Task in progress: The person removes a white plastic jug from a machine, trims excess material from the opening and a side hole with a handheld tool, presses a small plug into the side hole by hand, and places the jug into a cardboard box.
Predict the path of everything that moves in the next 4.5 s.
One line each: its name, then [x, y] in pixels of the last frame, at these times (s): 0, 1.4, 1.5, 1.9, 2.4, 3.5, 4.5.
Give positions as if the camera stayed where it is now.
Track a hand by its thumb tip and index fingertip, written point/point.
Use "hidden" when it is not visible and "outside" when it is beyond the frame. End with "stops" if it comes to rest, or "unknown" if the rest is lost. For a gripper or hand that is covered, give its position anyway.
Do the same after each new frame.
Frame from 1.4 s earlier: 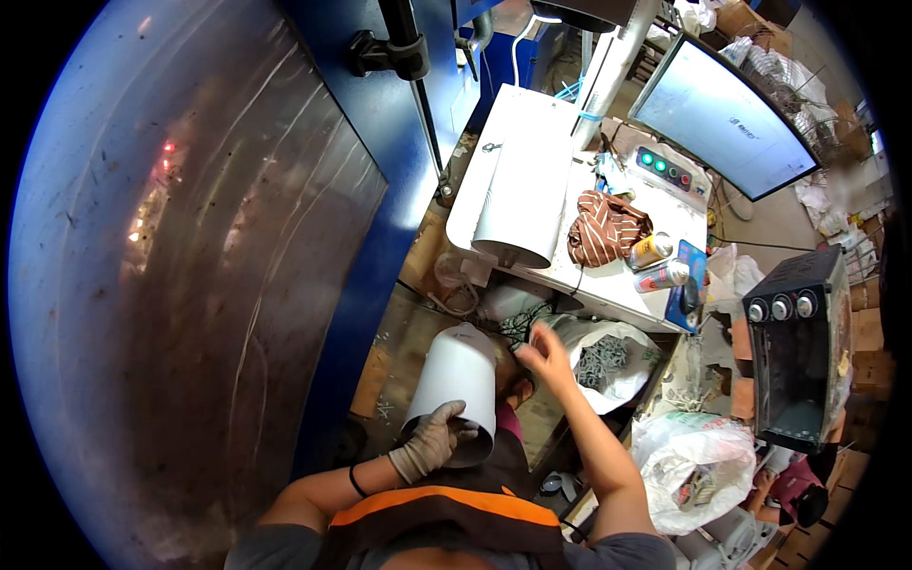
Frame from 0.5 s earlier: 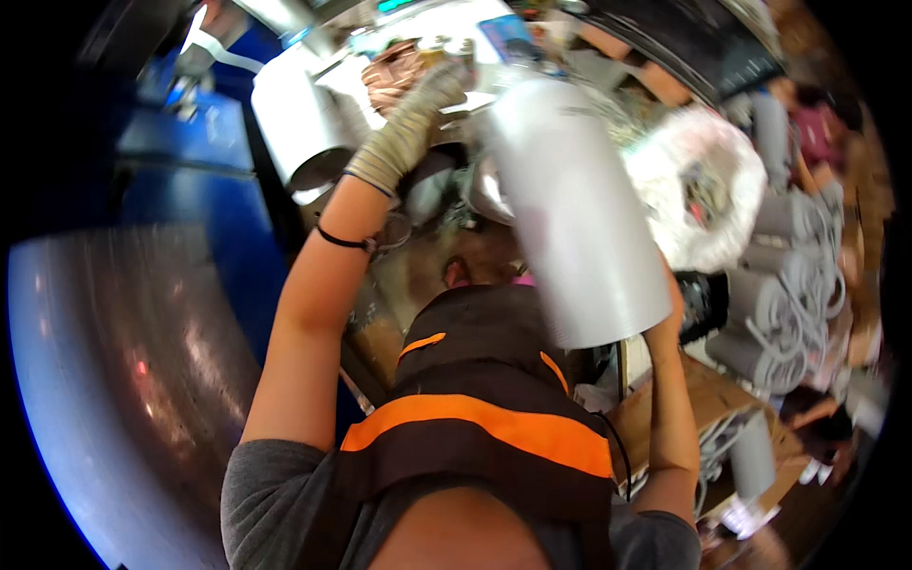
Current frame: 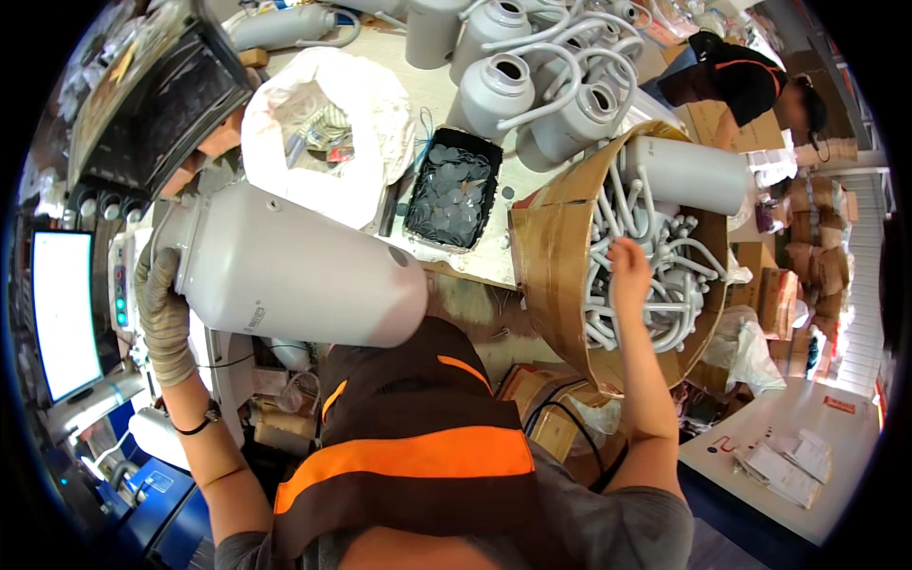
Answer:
grey-white plastic jug: [292, 271] [258, 184] [255, 184] [244, 199] [246, 185] [308, 154] [391, 23]
curved grey plastic handle: hidden [612, 219] [591, 151] [294, 45] [231, 132] [261, 91] outside
left hand: [168, 252]/[180, 233] [246, 188]/[222, 171] [247, 197]/[223, 175] [247, 231]/[220, 203] [260, 224]/[227, 195] [287, 134]/[289, 126] [220, 438]/[217, 431]
right hand: [599, 253]/[601, 243] [625, 178]/[628, 167] [625, 146]/[628, 144] [344, 71]/[346, 83] [260, 130]/[266, 135] [333, 112]/[357, 80] [384, 7]/outside

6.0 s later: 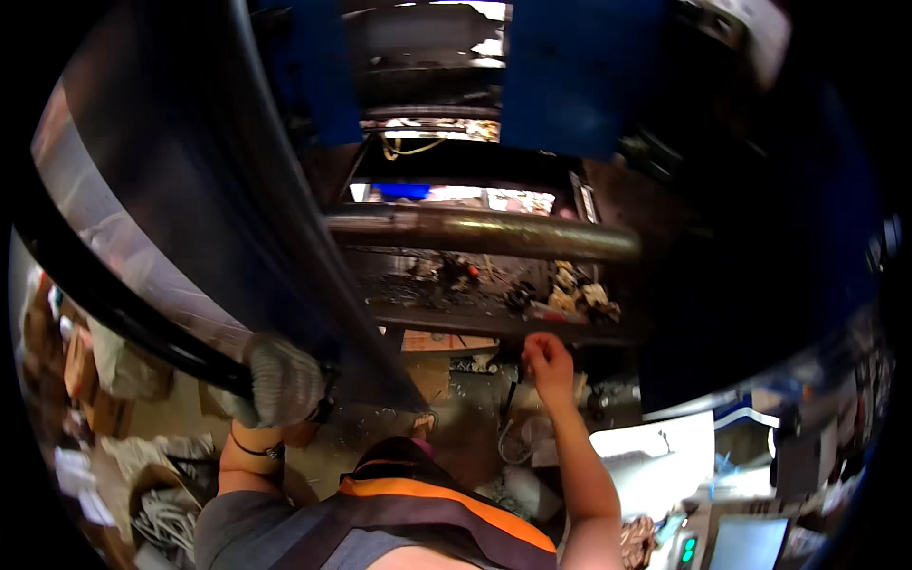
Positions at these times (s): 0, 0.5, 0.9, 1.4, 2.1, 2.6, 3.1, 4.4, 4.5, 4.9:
grey-white plastic jug: [420, 31] [420, 31] [444, 35] [585, 233] outside outside outside outside outside outside
blue and steel sliding machine door: [185, 214] [127, 286] [134, 272] [167, 296] [741, 514] outside stops
cross-shaped plastic sprue: hidden hidden hidden [777, 302] outside outside outside hidden hidden hidden
left hand: [228, 406]/[268, 429] [168, 333]/[183, 332] [196, 288]/[206, 288] [219, 392]/[226, 395] [786, 402]/[772, 399] [734, 470]/[761, 441] outside outside outside outside
right hand: [528, 344]/[525, 342] [448, 64]/[446, 68] [507, 30]/[500, 36] [741, 318]/[742, 285] outside outside outside outside outside outside

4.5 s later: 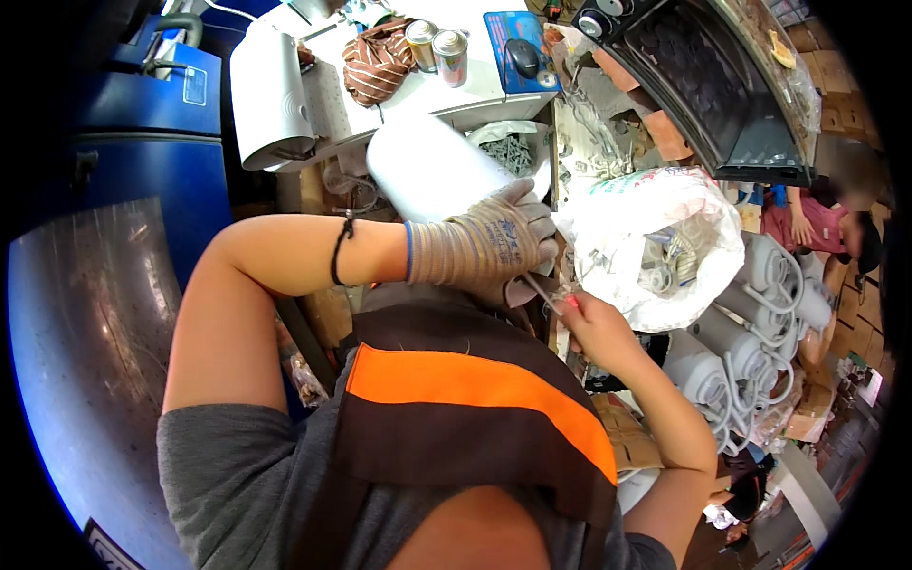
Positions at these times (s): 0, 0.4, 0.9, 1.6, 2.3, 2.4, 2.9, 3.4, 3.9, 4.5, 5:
grey-white plastic jug: [445, 182] [490, 142] [527, 152] [669, 205] [668, 245] [669, 245] [659, 219] [491, 155] [398, 112] [452, 176] [450, 192]
red-handled trimming knife: [564, 305] [556, 261] [543, 271] [639, 276] stops
small round grey plug disc: hidden hidden hidden hidden hidden hidden hidden hidden [679, 55] [496, 285] [497, 301]
cross-shaped plastic sprue: hidden hidden hidden [677, 203] [692, 252] [692, 251] hidden hidden hidden hidden hidden
left hand: [517, 288]/[536, 252] [526, 251]/[559, 213] [532, 217]/[553, 184] [648, 246]/[664, 209] [653, 268]/[652, 261] [655, 272]/[652, 265] [674, 283]/[675, 269] [450, 116]/[430, 101] [320, 11]/[337, 2] [425, 21]/[433, 37] [419, 23]/[431, 37]
right hand: [558, 307]/[566, 322] [543, 263]/[543, 279] [557, 250]/[541, 276] [688, 237]/[688, 240] [696, 263]/[704, 267] [693, 256]/[700, 262] [697, 254]/[714, 235] [652, 37]/[655, 35] [678, 58]/[674, 56] [510, 279]/[511, 273] [506, 295]/[521, 291]

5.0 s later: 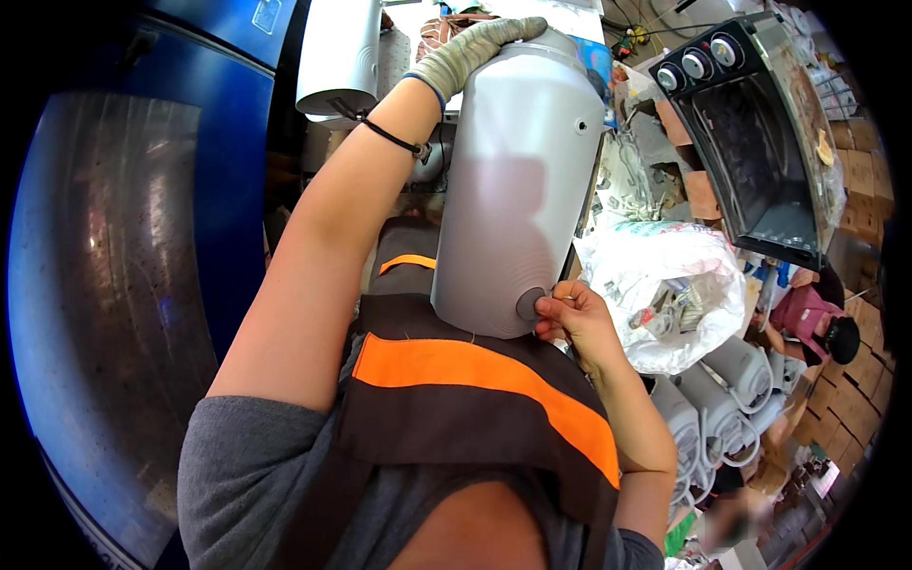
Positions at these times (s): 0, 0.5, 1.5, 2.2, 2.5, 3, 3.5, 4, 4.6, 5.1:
grey-white plastic jug: [516, 188] [532, 187] [588, 122] [594, 125] [572, 135] [549, 146] [534, 159] [532, 161] [504, 160] [492, 141]
small round grey plug disc: [532, 304] [529, 307] [607, 255] [582, 269] [576, 258] [564, 268] [544, 277] [548, 280] [540, 282] [564, 237]
left hand: [542, 25]/[542, 42] [539, 9]/[551, 18] outside outside outside outside outside outside outside outside
right hand: [542, 299]/[557, 299] [531, 302]/[558, 250] [617, 256]/[600, 238] [589, 258]/[571, 245] [570, 259]/[565, 246] [570, 276]/[554, 261] [551, 283]/[539, 275] [560, 292]/[547, 275] [548, 291]/[534, 277] [601, 289]/[615, 252]

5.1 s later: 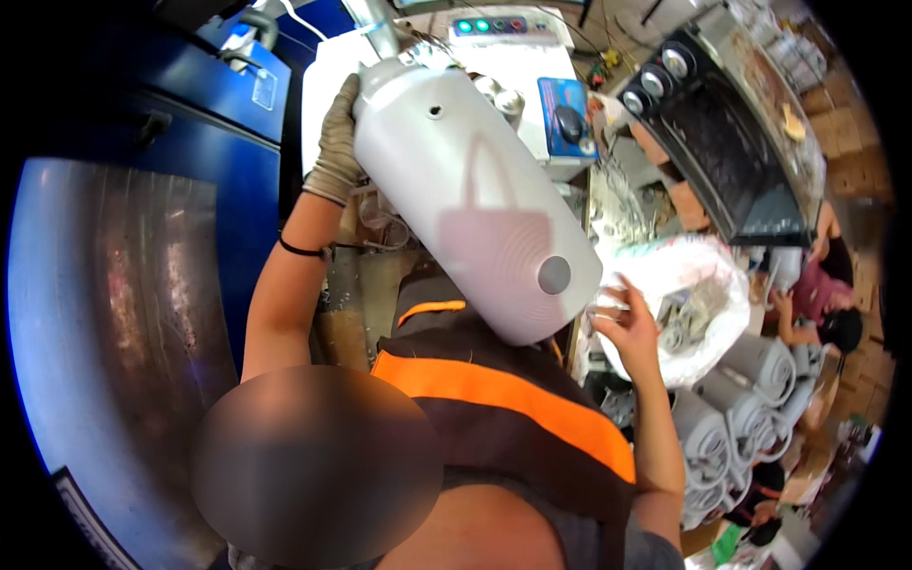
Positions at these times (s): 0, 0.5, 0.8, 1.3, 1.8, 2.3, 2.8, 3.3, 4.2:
grey-white plastic jug: hidden [331, 124] [248, 146] [319, 300] [325, 293] [360, 295] [488, 321] [686, 427] [699, 434]
grey-white plastic jug: [477, 199] [466, 180] [393, 90] [329, 120] [330, 123] [345, 109] stops
curved grey plastic handle: hidden hidden hidden hidden hidden hidden hidden [552, 549] [735, 517]
left hand: [365, 81]/[397, 76] [325, 143]/[333, 145] [255, 213]/[263, 195] [309, 329]/[320, 325] [319, 318]/[326, 317] [361, 296]/[371, 297] [470, 216]/[475, 193] [700, 405]/[725, 379] [692, 426]/[721, 414]
right hand: [594, 317]/[604, 281] [581, 234]/[581, 216] [481, 137]/[481, 110] [388, 150]/[396, 131] [387, 150]/[394, 129] [402, 295]/[414, 254] [534, 398]/[547, 372] [551, 548]/[549, 549] [670, 553]/[670, 545]

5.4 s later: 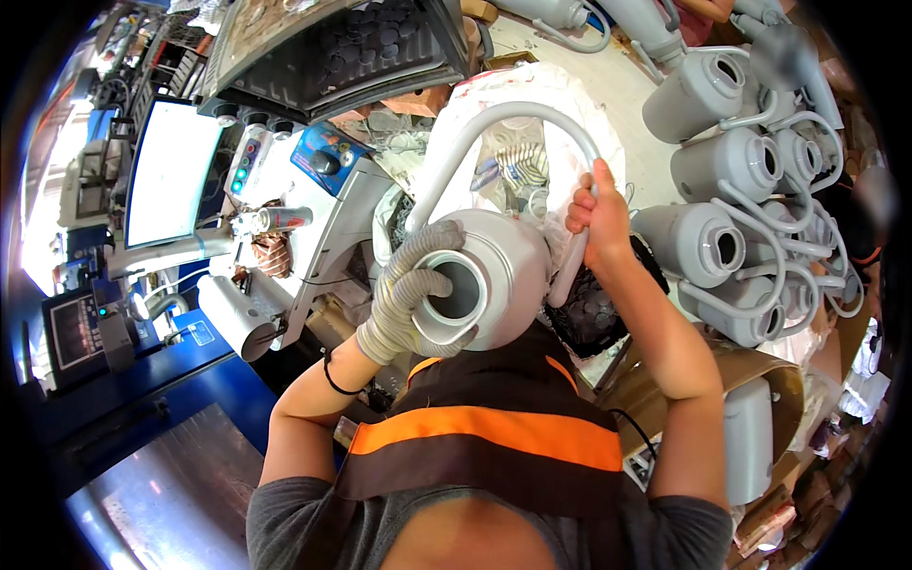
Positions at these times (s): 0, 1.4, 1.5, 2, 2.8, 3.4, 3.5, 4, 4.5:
grey-white plastic jug: [482, 281] [554, 266] [577, 255] [654, 5] hidden hidden hidden hidden hidden
curved grey plastic handle: [527, 110] [522, 87] [528, 60] [794, 58] hidden hidden hidden hidden hidden
blue and steel sliding machine door: [164, 492] [164, 492] [164, 492] [164, 492] [219, 523] outside outside outside outside
left hand: [475, 323]/[447, 285] [546, 193]/[536, 167] [548, 183]/[534, 154] [274, 375]/[285, 370] [130, 399]/[136, 397] [208, 508]/[220, 507] [242, 550]/[249, 542] outside outside
right hand: [598, 157]/[585, 182] [645, 257]/[676, 239] [664, 251]/[693, 229] outside [523, 118]/[537, 103] [264, 420]/[270, 418] [259, 446]/[265, 445] [264, 560]/[267, 558] [227, 550]/[231, 550]

